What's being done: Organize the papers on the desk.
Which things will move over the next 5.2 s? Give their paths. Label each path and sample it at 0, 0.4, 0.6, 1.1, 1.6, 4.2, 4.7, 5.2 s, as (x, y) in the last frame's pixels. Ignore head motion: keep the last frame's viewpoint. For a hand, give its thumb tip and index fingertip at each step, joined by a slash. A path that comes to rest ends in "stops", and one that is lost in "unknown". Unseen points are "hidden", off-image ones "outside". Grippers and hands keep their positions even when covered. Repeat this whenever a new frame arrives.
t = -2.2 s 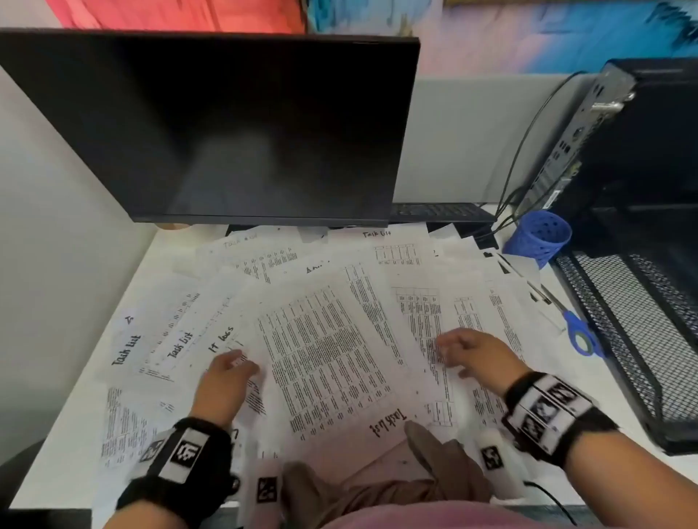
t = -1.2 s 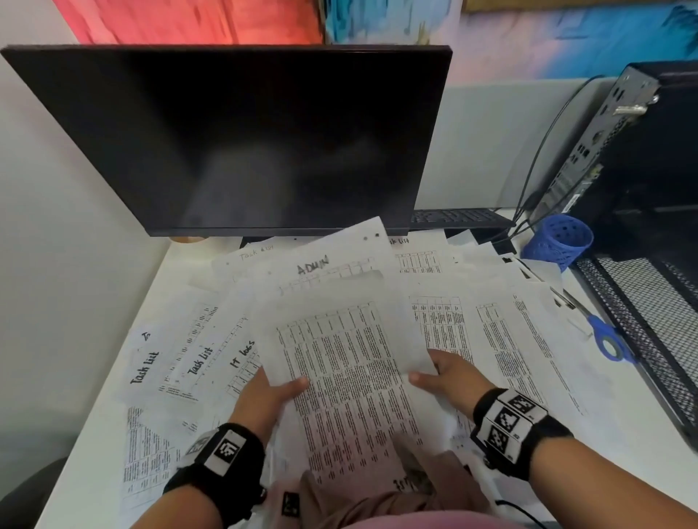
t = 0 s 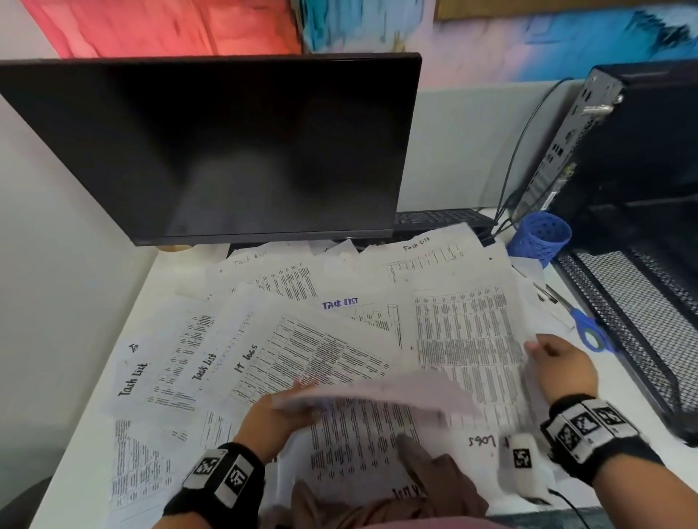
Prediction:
stack of printed papers: (365, 431) (327, 383) (341, 363) (453, 334) (442, 339) hidden (301, 394) (291, 397)
printed sheets marked Logs: (469, 354) (532, 292) (535, 298) hidden hidden hidden hidden hidden
left hand: (331, 412)/(325, 398) (285, 387)/(280, 381) (299, 371)/(289, 369) (388, 325)/(352, 337) (382, 316)/(343, 336) unknown
right hand: (533, 343)/(532, 339) (617, 277)/(615, 288) (617, 287)/(607, 291) (575, 335)/(577, 340) (516, 382)/(518, 353) unknown

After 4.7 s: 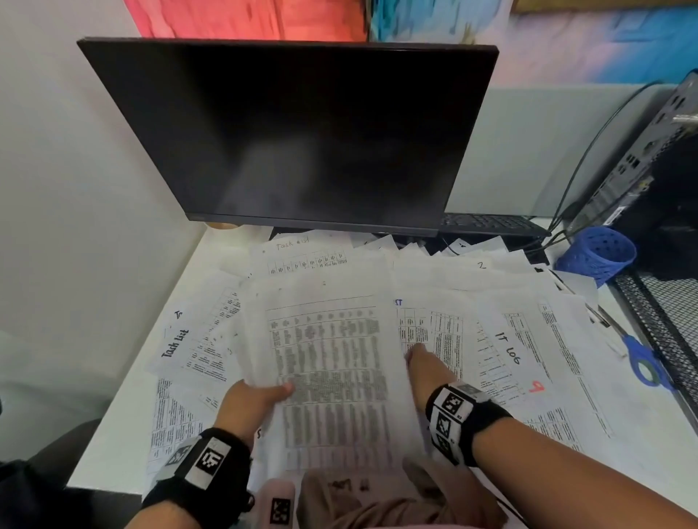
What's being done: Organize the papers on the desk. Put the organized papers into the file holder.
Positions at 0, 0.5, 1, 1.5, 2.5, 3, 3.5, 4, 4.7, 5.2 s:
stack of printed papers: (329, 382) (319, 383) (325, 373) (371, 288) (424, 269) (416, 279) (416, 268) (411, 271) (497, 245) hidden
left hand: (299, 389)/(284, 380) (265, 380)/(258, 381) (270, 366)/(247, 365) (313, 285)/(314, 268) (355, 272)/(343, 234) (371, 278)/(359, 257) (353, 272)/(351, 241) (364, 286)/(359, 267) (467, 273)/(455, 231) unknown
right hand: (406, 376)/(412, 363) (386, 382)/(403, 376) (395, 375)/(388, 359) (440, 314)/(438, 297) (534, 200)/(589, 132) (509, 219)/(500, 189) (491, 257)/(490, 232) (475, 304)/(465, 284) (608, 348)/(592, 328) unknown

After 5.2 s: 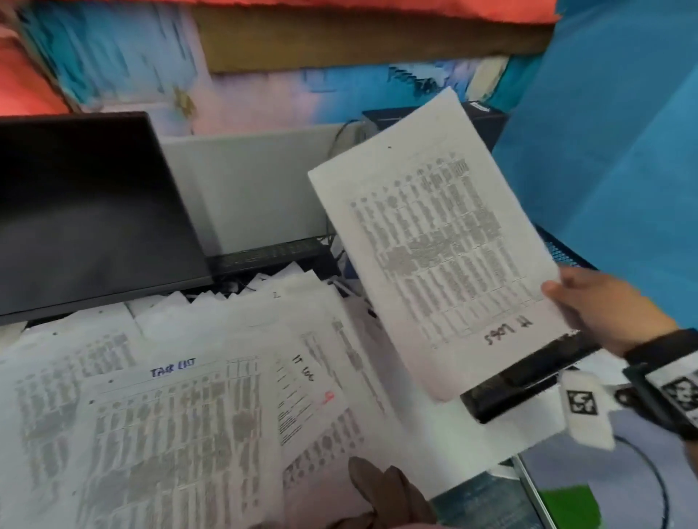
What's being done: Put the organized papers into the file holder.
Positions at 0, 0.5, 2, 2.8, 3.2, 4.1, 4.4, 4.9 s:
stack of Task List papers: (169, 458) (169, 458) (169, 458) (61, 496) (31, 473) outside outside outside

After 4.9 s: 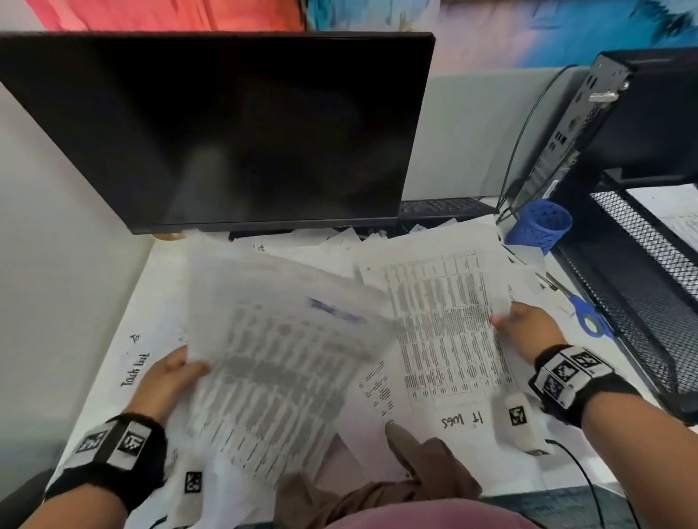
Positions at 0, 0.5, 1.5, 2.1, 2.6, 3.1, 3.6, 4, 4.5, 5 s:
stack of Task List papers: (278, 365) (367, 375) (356, 335) (360, 404) (367, 419) (356, 396) (290, 382) (311, 383) (314, 378) (307, 359)
left hand: (218, 365)/(220, 356) (302, 348)/(294, 344) (319, 354)/(306, 334) (316, 402)/(319, 396) (333, 424)/(336, 410) (321, 400)/(319, 374) (236, 373)/(204, 387) (269, 374)/(251, 376) (274, 368)/(254, 364) (274, 349)/(246, 326)
right hand: (495, 318)/(496, 328) (457, 328)/(441, 319) (405, 343)/(407, 329) (502, 350)/(520, 328) (485, 325)/(492, 296) (426, 348)/(425, 336) (425, 355)/(435, 345) (449, 376)/(452, 376) (484, 330)/(481, 328) (496, 292)/(493, 294)

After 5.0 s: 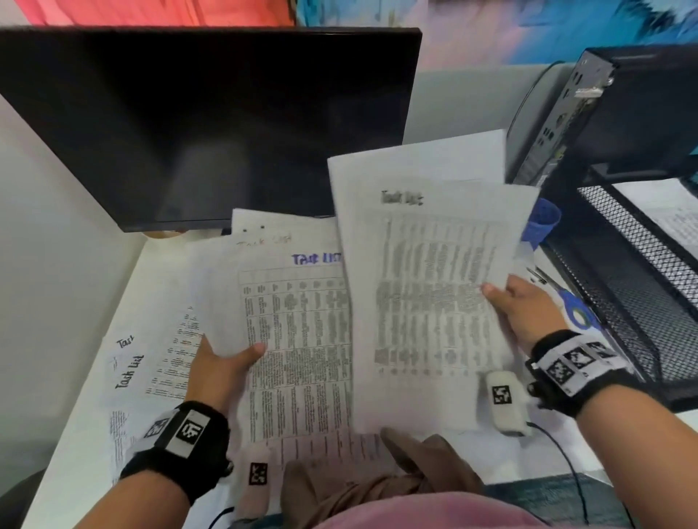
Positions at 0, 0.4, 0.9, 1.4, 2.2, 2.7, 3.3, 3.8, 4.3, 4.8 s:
stack of Task List papers: (300, 354) (343, 332) (334, 378) (341, 386) (337, 404) (337, 323) (352, 244) (382, 273) (372, 265) (387, 236)
left hand: (266, 344)/(238, 322) (283, 321)/(286, 326) (292, 402)/(288, 376) (301, 413)/(296, 385) (304, 419)/(299, 403) (304, 348)/(300, 343) (310, 263)/(292, 244) (342, 291)/(335, 253) (296, 250)/(298, 235) (311, 241)/(305, 217)
right hand: (484, 285)/(482, 287) (395, 331)/(395, 313) (493, 327)/(505, 301) (496, 315)/(494, 314) (479, 345)/(490, 308) (518, 273)/(518, 272) (439, 273)/(431, 258) (463, 220)/(504, 168) (456, 207)/(497, 140) (456, 236)/(459, 212)

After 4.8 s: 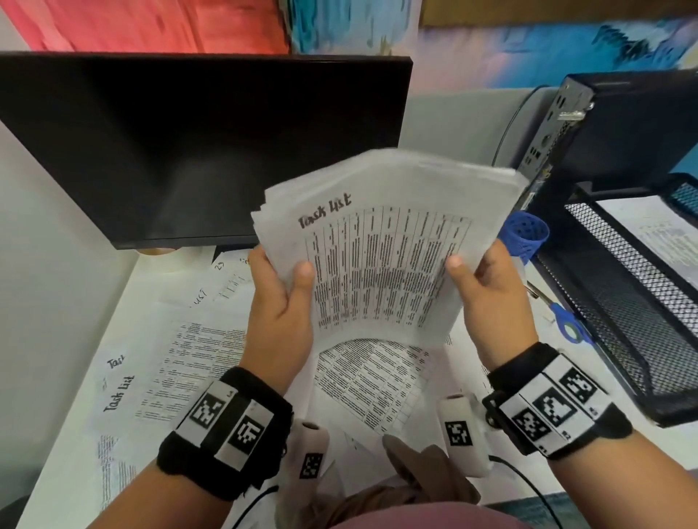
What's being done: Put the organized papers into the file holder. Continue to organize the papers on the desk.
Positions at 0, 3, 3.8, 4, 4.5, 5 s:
stack of Task List papers: (382, 256) hidden hidden (668, 245) stops
printed Task List sheet: (191, 365) (191, 365) (191, 365) (191, 365) (205, 373) (304, 366)
printed table sheet: (369, 384) (369, 384) (369, 384) (369, 384) (370, 365) (390, 354)

